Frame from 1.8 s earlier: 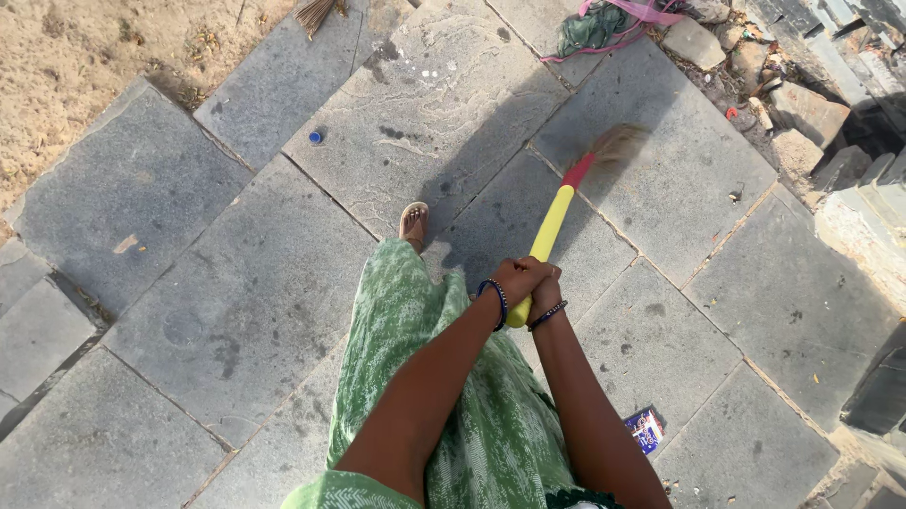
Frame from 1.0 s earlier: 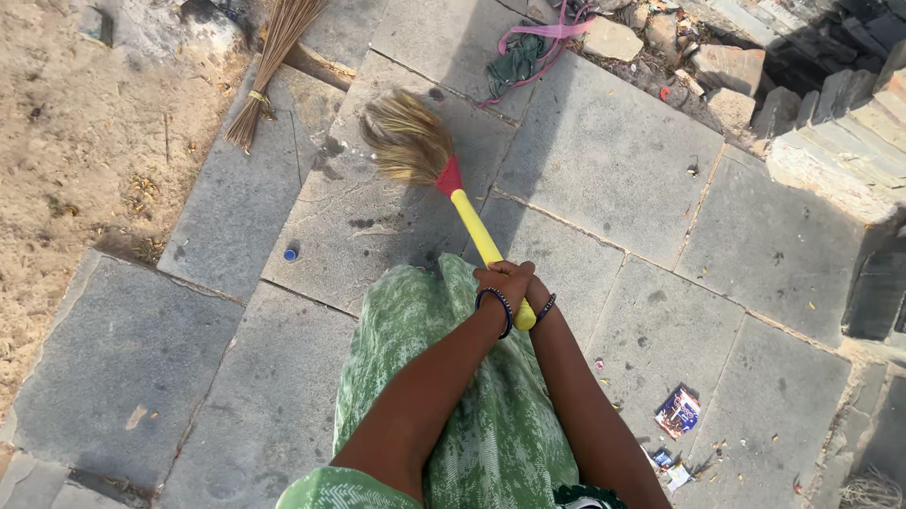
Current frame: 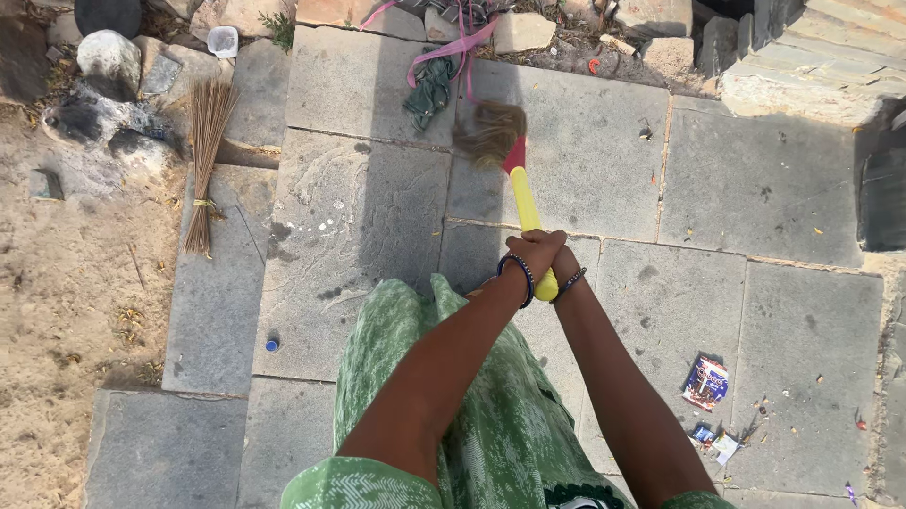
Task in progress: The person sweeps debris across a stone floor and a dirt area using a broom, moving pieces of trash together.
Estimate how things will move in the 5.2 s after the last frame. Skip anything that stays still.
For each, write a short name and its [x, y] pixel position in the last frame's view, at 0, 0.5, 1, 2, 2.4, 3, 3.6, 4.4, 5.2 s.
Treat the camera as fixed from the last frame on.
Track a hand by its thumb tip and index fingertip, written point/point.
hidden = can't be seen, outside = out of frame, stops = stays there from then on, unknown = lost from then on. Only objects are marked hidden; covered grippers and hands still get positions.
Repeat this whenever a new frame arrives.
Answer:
grass broom with yellow handle: [522, 189] [564, 223] [615, 115] [588, 26] [622, 101] [597, 197] [631, 227] [672, 340] [632, 287]
left hand: [563, 238]/[524, 250] [694, 262]/[657, 284] [677, 185]/[628, 206] [626, 109]/[578, 130] [651, 152]/[603, 168] [650, 260]/[610, 267] [652, 335]/[601, 320] [601, 376]/[575, 368] [551, 327]/[535, 298]
right hand: [513, 243]/[513, 239] [648, 268]/[633, 278] [646, 202]/[630, 208] [589, 127]/[577, 130] [604, 169]/[593, 172] [590, 274]/[579, 270] [589, 330]/[582, 320] [567, 360]/[566, 360] [515, 317]/[518, 320]

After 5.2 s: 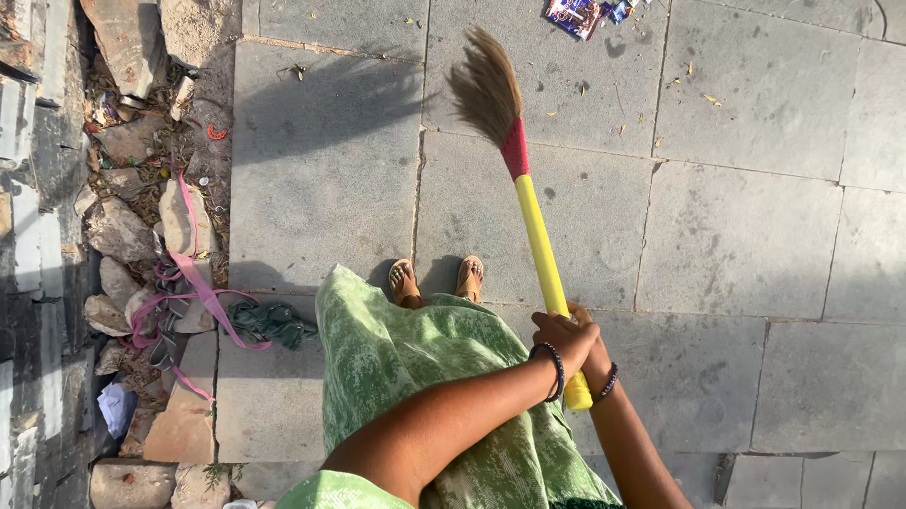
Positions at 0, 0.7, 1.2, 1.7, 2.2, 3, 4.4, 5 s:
grass broom with yellow handle: [529, 201] [500, 211] [573, 220] [568, 221] [702, 217] [765, 183] [825, 87] [857, 59]
left hand: [591, 327]/[553, 324] [552, 284]/[518, 292] [576, 315]/[544, 303] [594, 293]/[553, 280] [710, 310]/[663, 296] [808, 277]/[748, 275] [873, 124]/[816, 141] outside/[876, 155]
right hand: [561, 324]/[557, 310] [520, 293]/[516, 287] [553, 301]/[547, 293] [560, 282]/[553, 277] [674, 295]/[669, 291] [741, 273]/[733, 276] [809, 137]/[802, 139] [851, 169]/[840, 167]

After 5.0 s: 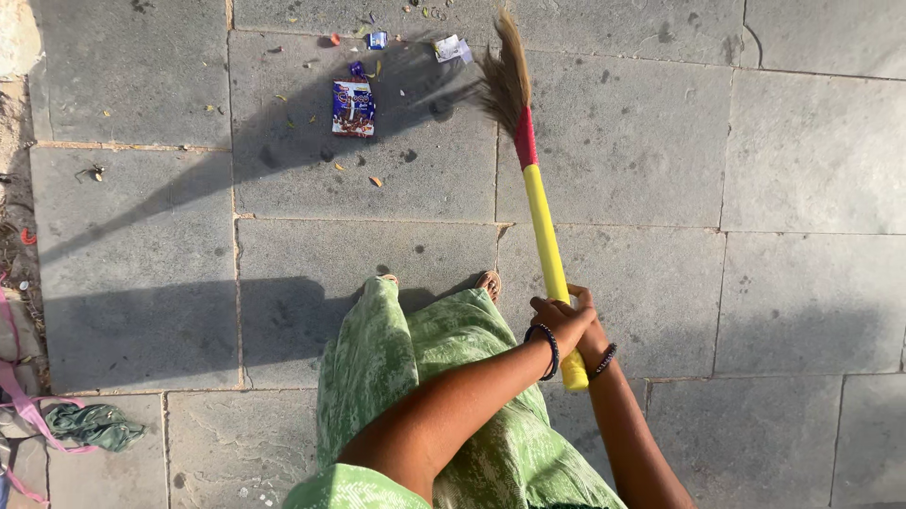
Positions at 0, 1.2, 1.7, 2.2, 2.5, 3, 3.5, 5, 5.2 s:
grass broom with yellow handle: [537, 191] [477, 261] [434, 198] [543, 171] [506, 160] [594, 48] [471, 26] outside outside
large purple snack wrapper: [353, 107] [353, 107] [211, 138] [205, 108] stops
white sachet: [449, 48] [449, 48] [449, 48] [449, 48] [459, 61] [380, 23] stops
small blue wrapper: [377, 40] [377, 40] [377, 40] [377, 40] [377, 40] [377, 40] outside hidden hidden
narrow purple candy wrapper: [357, 68] [357, 68] [231, 133] [294, 76] stops
left hand: [592, 300]/[550, 307] [523, 309]/[505, 320] [542, 292]/[501, 306] [595, 217]/[561, 233] [601, 194]/[562, 224] [669, 120]/[616, 152] [559, 31]/[536, 93] outside outside
right hand: [551, 309]/[552, 301] [497, 316]/[499, 302] [528, 299]/[527, 285] [556, 226]/[552, 221] [569, 222]/[562, 207] [621, 143]/[612, 139] [544, 101]/[538, 94] outside outside

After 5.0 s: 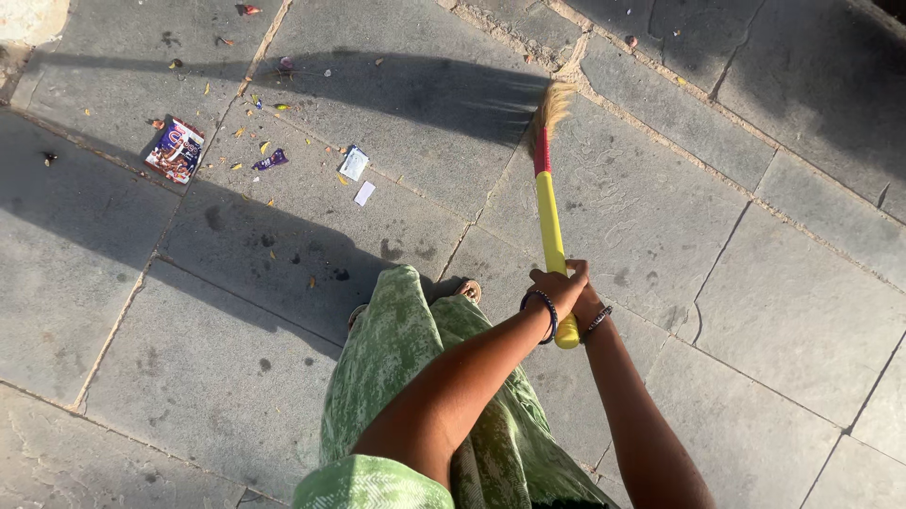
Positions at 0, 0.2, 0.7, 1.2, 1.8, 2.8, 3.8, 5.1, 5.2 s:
grass broom with yellow handle: [546, 198] [527, 186] [599, 159] [566, 59] [728, 66] [723, 65] [760, 63] [728, 118] [742, 107]
tiny purple candy wrapper: hidden [548, 78] outside outside outside outside outside [517, 75] [512, 94]
left hand: [586, 265]/[546, 285] [594, 256]/[550, 275] [655, 233]/[600, 254] [671, 136]/[619, 167] [827, 125]/[747, 160] [829, 100]/[759, 147] [863, 120]/[794, 147] [855, 158]/[807, 186] [849, 153]/[791, 180]
right hand: [558, 273]/[546, 270] [560, 264]/[550, 260] [607, 241]/[607, 230] [615, 181]/[611, 163] [735, 189]/[722, 183] [767, 152]/[758, 137] [812, 148]/[778, 154] [770, 195]/[753, 199] [768, 187]/[751, 190]

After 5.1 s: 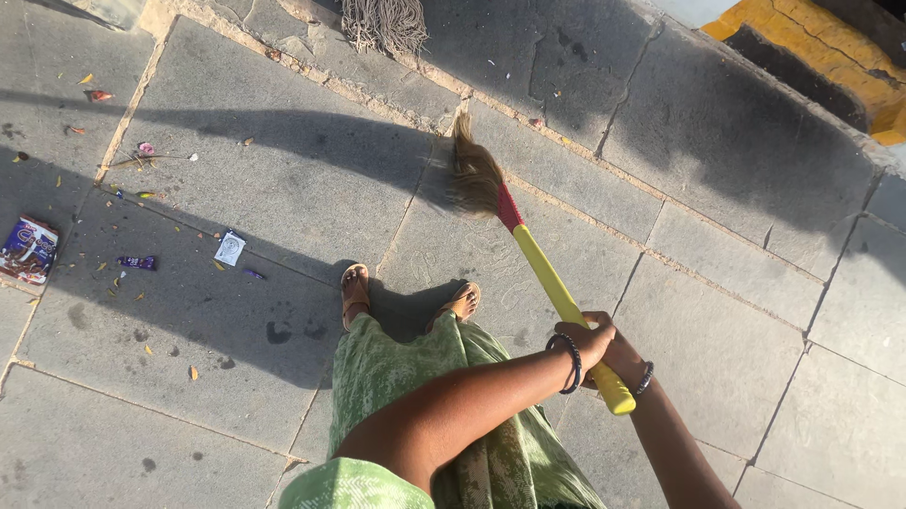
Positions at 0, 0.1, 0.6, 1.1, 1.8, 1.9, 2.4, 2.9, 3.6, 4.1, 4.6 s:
grass broom with yellow handle: [534, 253] [547, 241] [640, 233] [544, 136] [527, 102] [534, 78] [600, 117] [622, 13] outside outside outside
tiny purple candy wrapper: [253, 273] [259, 285] [276, 384] hidden hidden hidden hidden hidden hidden hidden hidden
left hand: [618, 325]/[595, 336] [619, 314]/[586, 324] [664, 302]/[623, 309] [620, 234]/[578, 242] [609, 164]/[575, 183] [618, 151]/[587, 175] [650, 142]/[611, 163] [722, 85]/[657, 106] outside/[684, 37] [775, 11]/[720, 51] outside/[685, 5]
right hand: [582, 327]/[575, 322] [581, 317]/[574, 312] [622, 305]/[613, 303] [585, 246]/[576, 234] [571, 185]/[565, 175] [578, 177]/[574, 165] [599, 163]/[593, 153] [649, 132]/[642, 125] [674, 57]/[662, 49] [702, 74]/[695, 66] [673, 20]/[663, 11]

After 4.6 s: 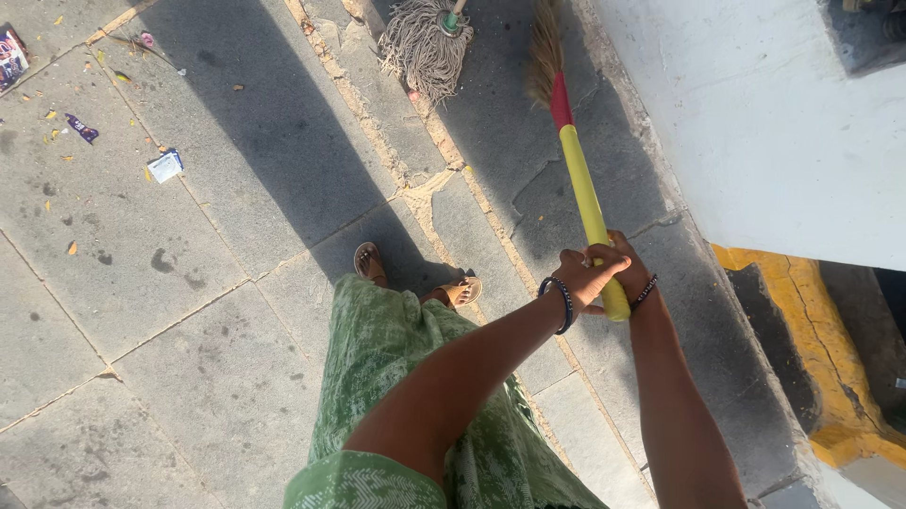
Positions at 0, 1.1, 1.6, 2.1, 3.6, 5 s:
grass broom with yellow handle: [575, 156] [305, 137] [262, 173] [194, 216] [42, 353] outside
left hand: [626, 264]/[581, 262] [393, 209]/[372, 226] [306, 185]/[305, 212] [310, 187]/[312, 221] [66, 357]/[110, 375] outside
right hand: [585, 258]/[589, 242] [409, 227]/[404, 231] [356, 196]/[360, 208] [334, 209]/[326, 210] [109, 345]/[122, 360] outside

